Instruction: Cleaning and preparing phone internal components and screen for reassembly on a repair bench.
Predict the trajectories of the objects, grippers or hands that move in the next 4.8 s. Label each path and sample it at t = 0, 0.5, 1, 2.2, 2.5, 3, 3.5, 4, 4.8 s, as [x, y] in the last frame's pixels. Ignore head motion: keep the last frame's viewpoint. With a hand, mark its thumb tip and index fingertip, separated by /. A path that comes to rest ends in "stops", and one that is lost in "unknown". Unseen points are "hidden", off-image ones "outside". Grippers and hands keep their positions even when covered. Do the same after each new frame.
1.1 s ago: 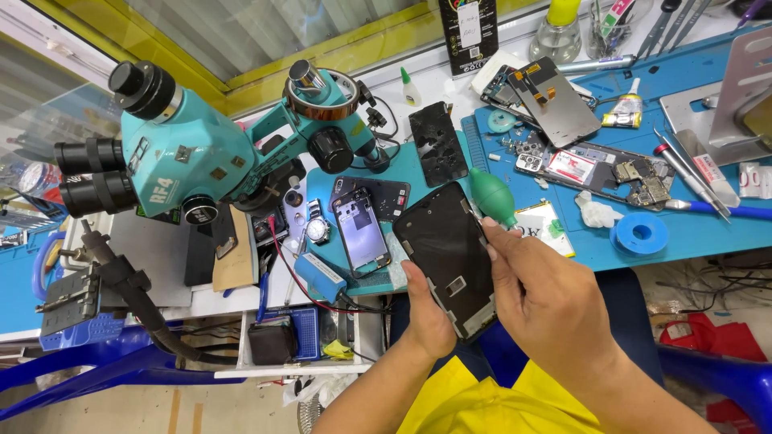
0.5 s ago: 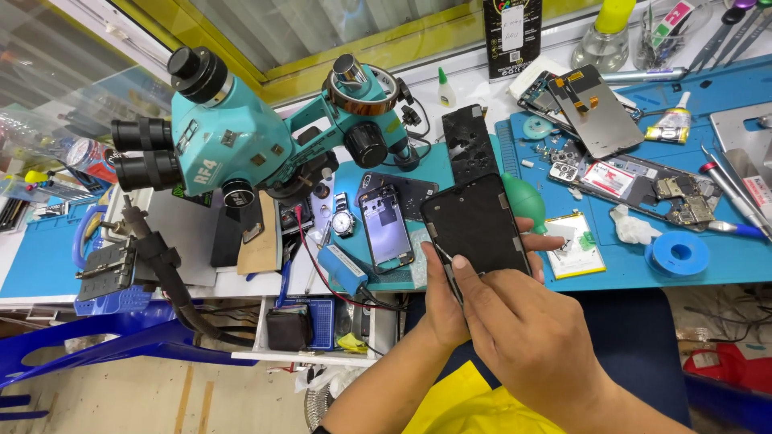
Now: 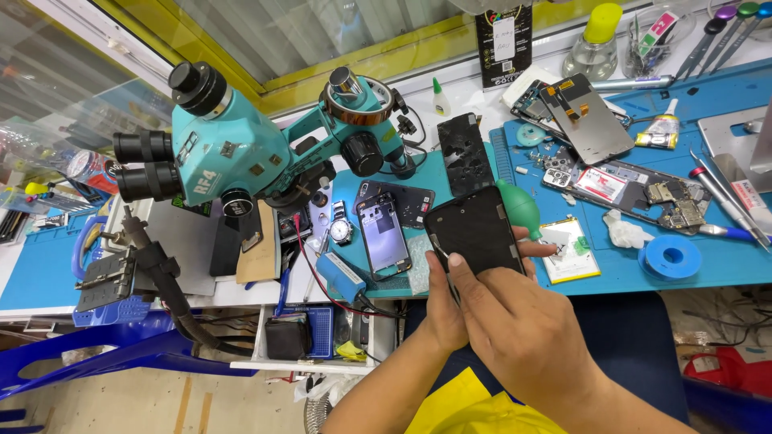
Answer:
black phone frame: [474, 239] [466, 186] [437, 183] [463, 253] [433, 264] stops
silver-backed phone screen with orange flex cable: [586, 118] [586, 118] [586, 118] [586, 111] [597, 112] [508, 213] [510, 219] [536, 232] [530, 227]
thin black scraper tool: [443, 256] [687, 233] [544, 267] [606, 235] stops
left hand: [441, 262]/[534, 239] [386, 166]/[514, 145] [395, 185]/[486, 151] [480, 282]/[437, 232] [433, 245]/[425, 272] [542, 245]/[524, 200] [534, 248]/[506, 208] [548, 263]/[542, 257] [555, 256]/[534, 221]
right hand: [464, 289]/[456, 250] [667, 231]/[697, 195] [544, 276]/[505, 243] [574, 153]/[626, 94] [578, 151]/[649, 82] [557, 310]/[563, 221] [590, 283]/[575, 234] [577, 235]/[577, 224] [605, 217]/[597, 220]

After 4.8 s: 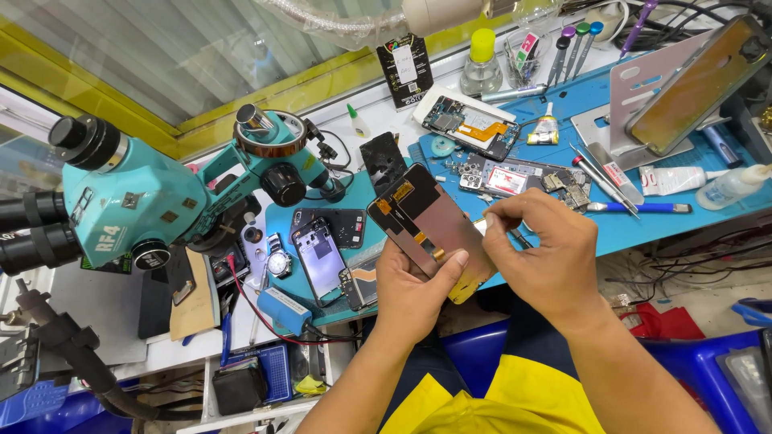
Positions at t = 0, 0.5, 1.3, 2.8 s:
silver-backed phone screen with orange flex cable: [432, 233] [449, 232] [387, 216] [445, 224]
left hand: [462, 255]/[441, 226] [473, 255]/[450, 223] [393, 216]/[369, 204] [437, 220]/[441, 201]
right hand: [492, 213]/[485, 217] [473, 204]/[472, 219] [445, 263]/[457, 198] [500, 224]/[471, 213]

